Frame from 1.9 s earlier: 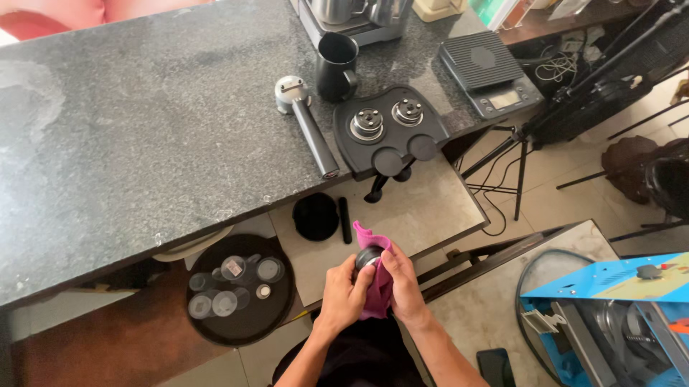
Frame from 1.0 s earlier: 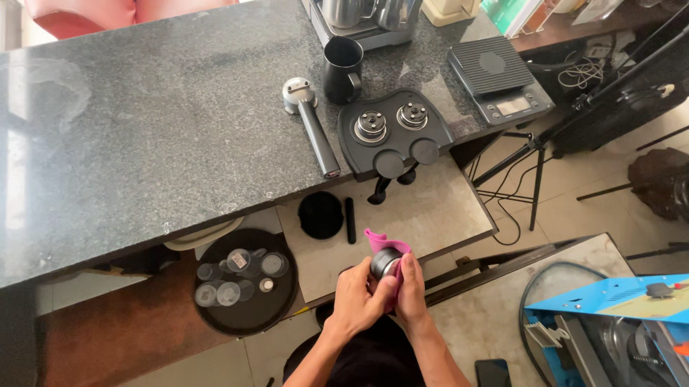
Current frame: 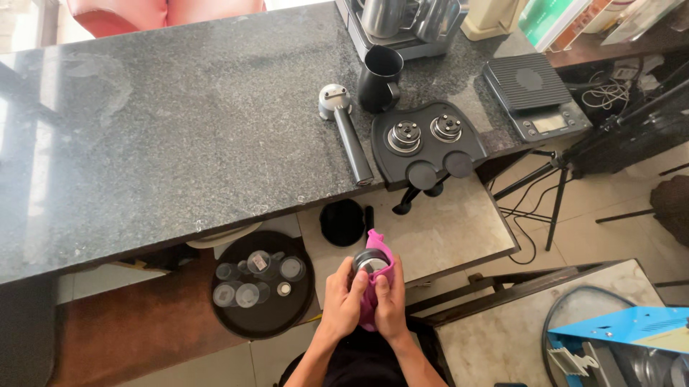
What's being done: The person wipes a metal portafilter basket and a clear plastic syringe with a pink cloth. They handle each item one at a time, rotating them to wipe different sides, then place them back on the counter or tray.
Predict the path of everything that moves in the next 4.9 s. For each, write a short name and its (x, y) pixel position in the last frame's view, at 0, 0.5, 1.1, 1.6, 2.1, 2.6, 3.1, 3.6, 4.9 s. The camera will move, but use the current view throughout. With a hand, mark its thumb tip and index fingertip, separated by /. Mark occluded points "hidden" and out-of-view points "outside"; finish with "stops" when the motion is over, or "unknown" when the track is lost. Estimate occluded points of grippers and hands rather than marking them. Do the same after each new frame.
round black and steel coffee distributor: (370, 263) (367, 262) (358, 261) (370, 270) (366, 267) (359, 264) (358, 261) (353, 269) (343, 275)
pink cloth: (377, 273) (376, 270) (369, 272) (379, 269) (375, 263) (370, 258) (369, 269) (365, 281) (355, 282)
left hand: (367, 270)/(365, 273) (366, 271)/(359, 273) (351, 264)/(352, 269) (369, 283)/(357, 282) (362, 276)/(362, 278) (361, 274)/(356, 273) (356, 270)/(352, 272) (357, 281)/(343, 281) (345, 280)/(333, 285)
right hand: (382, 276)/(377, 257) (391, 269)/(372, 252) (364, 282)/(367, 255) (385, 277)/(376, 256) (376, 278)/(371, 252) (375, 269)/(365, 247) (388, 260)/(365, 254) (366, 275)/(366, 255) (390, 282)/(362, 270)

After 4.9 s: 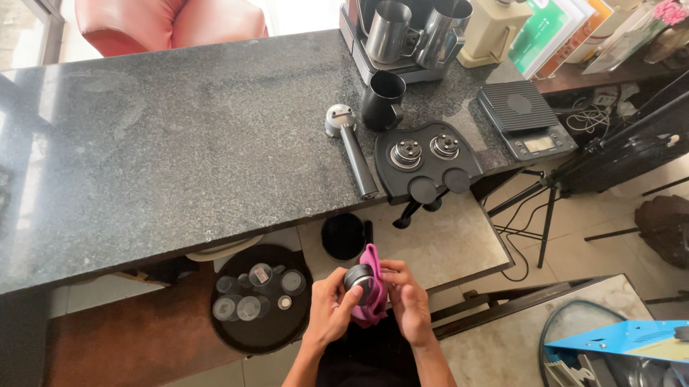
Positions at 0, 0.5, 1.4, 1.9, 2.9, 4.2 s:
round black and steel coffee distributor: (360, 282) (366, 278) (373, 273) (374, 272) (380, 268) (371, 273)
pink cloth: (374, 287) (377, 279) (381, 269) (385, 262) (390, 268) (380, 275)
left hand: (362, 286)/(349, 292) (373, 286)/(355, 287) (384, 282)/(364, 269) (373, 282)/(362, 263) (376, 282)/(367, 256) (370, 277)/(351, 254)
right hand: (408, 287)/(380, 275) (393, 278)/(385, 261) (394, 279)/(384, 262) (390, 283)/(384, 263) (395, 279)/(390, 258) (391, 279)/(376, 259)

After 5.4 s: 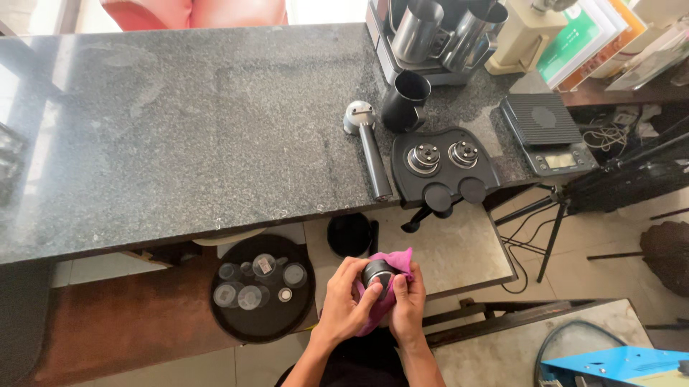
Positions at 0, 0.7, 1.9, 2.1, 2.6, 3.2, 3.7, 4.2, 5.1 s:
round black and steel coffee distributor: (379, 277) (361, 285) (390, 271) (401, 273) (403, 264) (380, 264) (368, 266) (377, 271) (404, 270)
pink cloth: (390, 276) (380, 285) (399, 270) (410, 270) (413, 271) (387, 269) (377, 273) (389, 291) (420, 275)
left hand: (380, 283)/(373, 264) (356, 281)/(358, 268) (389, 272)/(375, 251) (403, 278)/(388, 260) (405, 282)/(383, 246) (379, 279)/(375, 246) (370, 280)/(368, 247) (376, 277)/(367, 254) (402, 267)/(392, 249)
right hand: (402, 276)/(396, 262) (397, 289)/(379, 261) (410, 268)/(399, 249) (422, 268)/(406, 251) (424, 262)/(410, 244) (406, 266)/(392, 242) (390, 271)/(380, 251) (390, 287)/(394, 271) (426, 283)/(414, 267)

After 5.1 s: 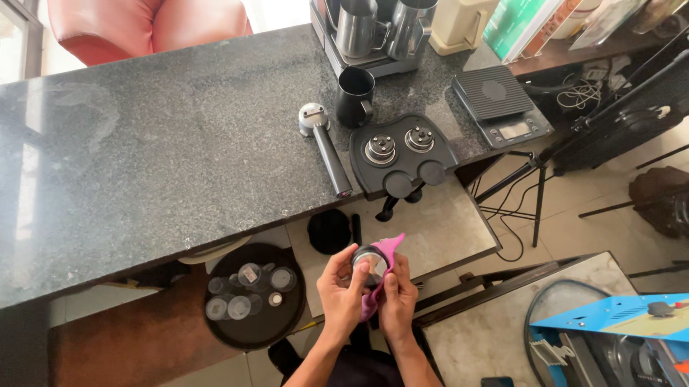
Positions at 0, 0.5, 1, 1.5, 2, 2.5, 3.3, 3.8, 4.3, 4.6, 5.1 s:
round black and steel coffee distributor: (369, 264) (385, 273) (378, 270) (393, 269) (393, 260) (397, 266) (391, 259) (386, 263) (390, 270) (391, 267) (393, 277)
pink cloth: (385, 267) (398, 259) (397, 268) (409, 280) (411, 274) (413, 276) (413, 273) (407, 274) (408, 275) (410, 285) (412, 284)
left hand: (366, 262)/(357, 245) (384, 265)/(381, 250) (364, 257)/(371, 253) (402, 276)/(388, 247) (397, 269)/(384, 240) (397, 270)/(392, 245) (382, 262)/(379, 245) (376, 264)/(374, 248) (401, 278)/(378, 252) (401, 276)/(380, 251) (392, 275)/(386, 257)
right hand: (391, 274)/(380, 259) (405, 270)/(396, 254) (399, 280)/(401, 264) (418, 270)/(415, 260) (410, 274)/(411, 267) (420, 267)/(419, 259) (414, 273)/(412, 268) (409, 275)/(411, 267) (415, 272)/(414, 263) (417, 277)/(426, 264) (417, 265)/(413, 260)

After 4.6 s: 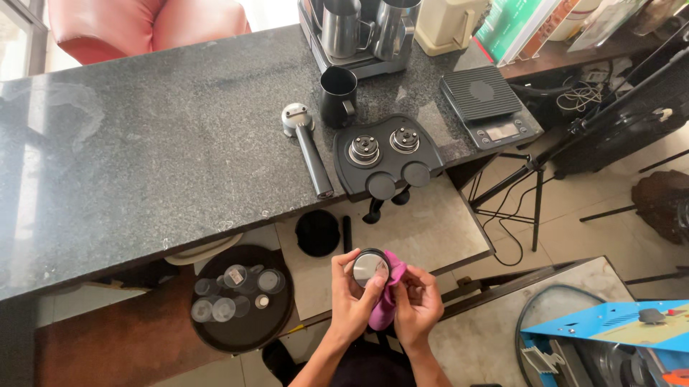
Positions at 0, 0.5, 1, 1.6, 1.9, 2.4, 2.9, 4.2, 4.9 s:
round black and steel coffee distributor: (370, 269) (372, 279) (360, 270) (350, 270) (350, 268) (342, 286) (317, 269) (297, 284) (335, 282)
pink cloth: (390, 288) (391, 287) (379, 287) (369, 276) (368, 290) (358, 283) (333, 279) (310, 294) (343, 294)
left hand: (380, 278)/(361, 252) (371, 277)/(366, 259) (373, 277)/(347, 253) (362, 282)/(347, 248) (360, 278)/(347, 246) (349, 299)/(339, 265) (327, 281)/(317, 249) (303, 292)/(288, 260) (341, 286)/(338, 258)
right hand: (398, 279)/(407, 267) (397, 268)/(393, 262) (387, 271)/(384, 264) (375, 278)/(372, 267) (375, 272)/(373, 267) (366, 269)/(360, 269) (338, 278)/(336, 276) (322, 275)/(316, 272) (362, 274)/(356, 267)

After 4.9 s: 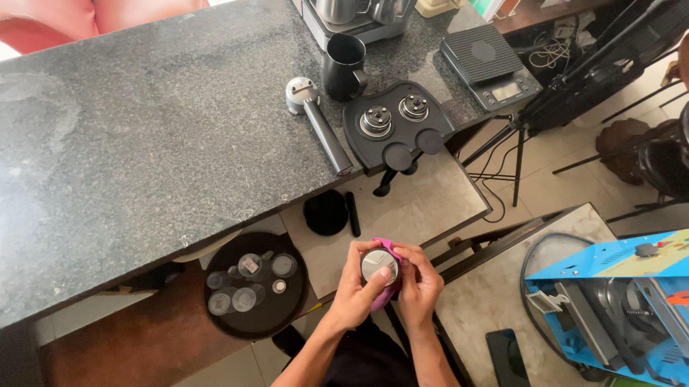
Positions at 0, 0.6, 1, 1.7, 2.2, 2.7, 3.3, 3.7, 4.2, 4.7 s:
round black and steel coffee distributor: (379, 267) (381, 248) (390, 261) (398, 238) (406, 248) (397, 241) (409, 238) (409, 232) (405, 230) (412, 233)
pink cloth: (388, 277) (397, 268) (405, 273) (414, 266) (425, 256) (415, 259) (426, 246) (427, 244) (424, 239) (427, 238)
left hand: (387, 270)/(378, 243) (386, 249)/(376, 233) (402, 267)/(386, 243) (397, 240)/(392, 218) (415, 252)/(397, 233) (389, 232)/(390, 230) (428, 247)/(401, 223) (417, 238)/(407, 218) (405, 233)/(398, 222) (406, 237)/(405, 218)
right hand: (404, 256)/(397, 249) (407, 266)/(404, 256) (415, 257)/(408, 245) (422, 253)/(423, 248) (430, 238)/(431, 237) (423, 237)/(422, 235) (435, 236)/(433, 233) (436, 233)/(435, 231) (435, 232)/(432, 227) (438, 231)/(434, 222)

